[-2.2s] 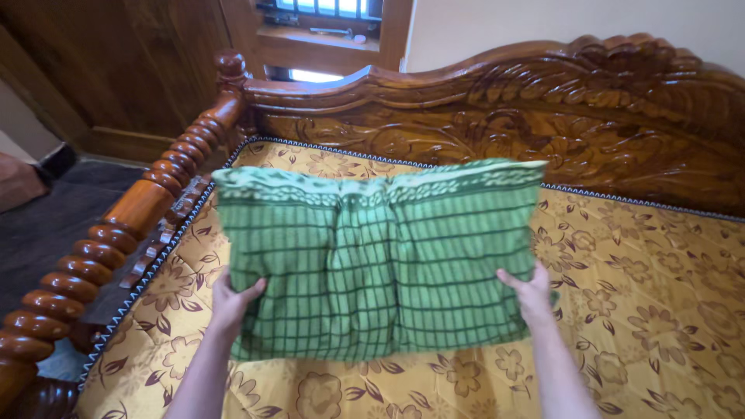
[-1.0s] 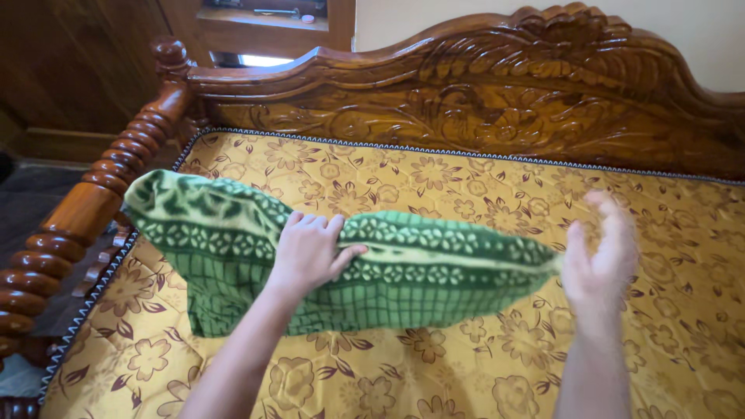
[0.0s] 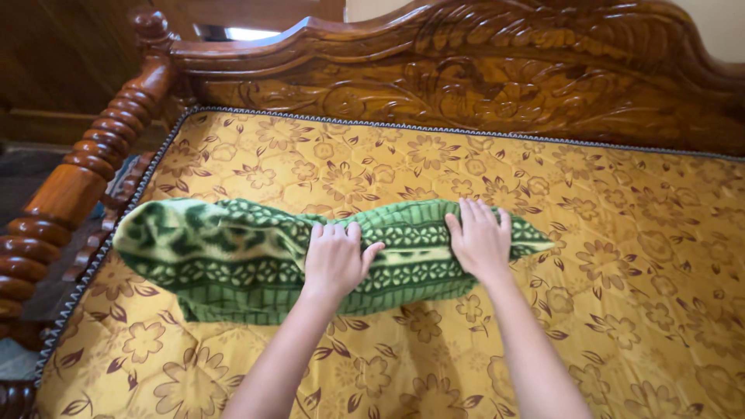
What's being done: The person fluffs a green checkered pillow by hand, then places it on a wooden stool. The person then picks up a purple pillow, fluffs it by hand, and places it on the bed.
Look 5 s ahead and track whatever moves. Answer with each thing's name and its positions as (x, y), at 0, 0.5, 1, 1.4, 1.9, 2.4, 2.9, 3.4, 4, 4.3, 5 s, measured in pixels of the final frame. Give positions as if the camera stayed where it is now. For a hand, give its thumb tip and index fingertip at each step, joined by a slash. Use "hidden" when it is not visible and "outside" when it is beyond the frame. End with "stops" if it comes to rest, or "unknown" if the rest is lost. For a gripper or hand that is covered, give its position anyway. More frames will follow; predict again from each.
green checkered pillow: (338, 262) (328, 243) (297, 213) (296, 205) (297, 202) (307, 205) (308, 203) (318, 212) (303, 301) (311, 300) (325, 299)
left hand: (382, 243)/(350, 237) (236, 251)/(242, 185) (216, 229)/(210, 177) (226, 231)/(211, 164) (243, 227)/(214, 175) (253, 148)/(200, 96) (244, 165)/(225, 190) (244, 176)/(230, 201) (175, 379)/(122, 381) (219, 369)/(181, 384) (215, 241)/(223, 246)
right hand: (448, 215)/(464, 197) (386, 225)/(365, 209) (359, 192)/(331, 159) (295, 103)/(304, 51) (299, 147)/(313, 130) (320, 172)/(337, 181) (276, 128)/(300, 113) (285, 177)/(296, 182) (320, 268)/(330, 252) (320, 227)/(335, 223) (412, 199)/(409, 193)

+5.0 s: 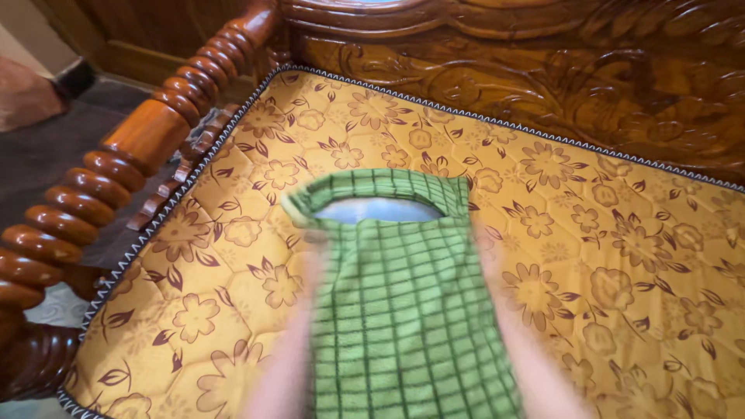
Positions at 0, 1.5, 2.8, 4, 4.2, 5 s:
green checkered pillow: (402, 314) (400, 262) (448, 233) (406, 263) (408, 262) (404, 296)
left hand: (295, 222)/(300, 226) (296, 243)/(274, 231) (310, 282)/(350, 275) (332, 184)/(308, 166) (274, 206)/(268, 206) (280, 246)/(257, 230)
right hand: (523, 224)/(517, 215) (508, 222)/(510, 212) (519, 291)/(477, 266) (500, 209)/(513, 196) (500, 211)/(515, 198) (536, 387)/(555, 397)

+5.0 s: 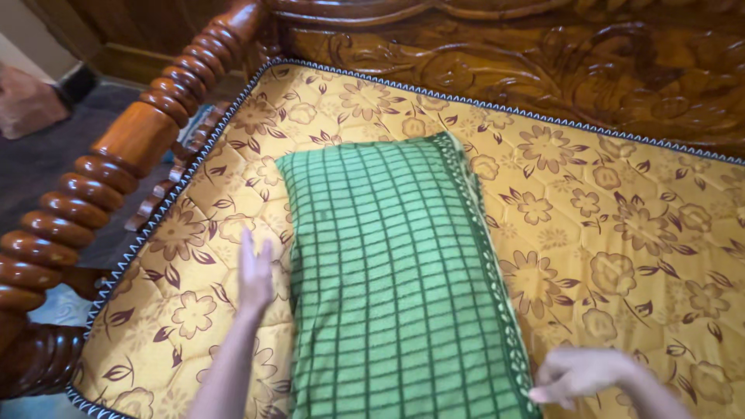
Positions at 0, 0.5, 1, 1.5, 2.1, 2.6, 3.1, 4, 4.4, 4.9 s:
green checkered pillow: (396, 291) (390, 278) (398, 272) (396, 281) (395, 284) (380, 266) (379, 261) (385, 251) (395, 245) (418, 238)
left hand: (267, 242)/(245, 226) (286, 196)/(282, 188) (313, 196)/(322, 188) (293, 201)/(310, 188) (298, 285)/(314, 272) (250, 233)/(250, 220) (265, 253)/(264, 230) (337, 355)/(331, 333) (341, 308)/(334, 298) (389, 317)/(379, 304)
right hand: (530, 383)/(551, 392) (511, 197)/(495, 191) (483, 191)/(458, 183) (569, 213)/(546, 202) (506, 278)/(483, 268) (507, 203)/(497, 189) (493, 257)/(496, 237) (519, 294)/(490, 282) (543, 255)/(561, 251) (551, 276)/(585, 271)

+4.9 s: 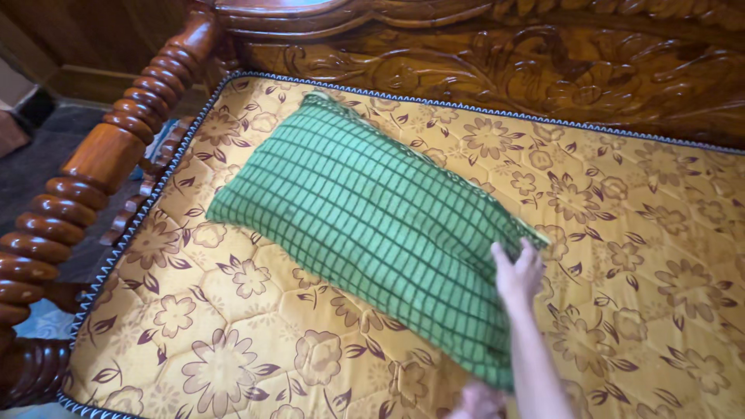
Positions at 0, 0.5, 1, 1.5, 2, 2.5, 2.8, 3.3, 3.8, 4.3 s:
green checkered pillow: (378, 227) (385, 222) (385, 225) (374, 235) (373, 254) (371, 262) (367, 264) (368, 256) (366, 244) (474, 310)
left hand: (354, 300)/(347, 290) (374, 212)/(369, 182) (359, 151)/(348, 131) (253, 191)/(228, 200) (236, 241)/(231, 248) (229, 248)/(226, 257) (230, 246)/(221, 251) (251, 213)/(224, 221) (252, 214)/(211, 232) (137, 239)/(130, 240)
right hand: (496, 248)/(525, 242) (376, 214)/(386, 187) (487, 240)/(513, 226) (493, 280)/(488, 279) (521, 283)/(515, 282) (521, 281)/(514, 286) (523, 282)/(515, 291) (532, 277)/(527, 282) (467, 263)/(498, 249) outside

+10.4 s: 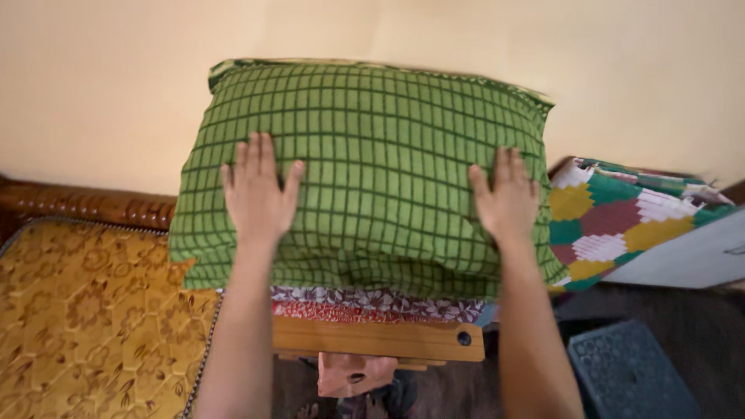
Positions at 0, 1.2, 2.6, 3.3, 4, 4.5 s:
green checkered pillow: (367, 163) (58, 404) hidden hidden hidden hidden
left hand: (298, 159)/(261, 135) outside unknown
right hand: (475, 171)/(505, 149) outside unknown

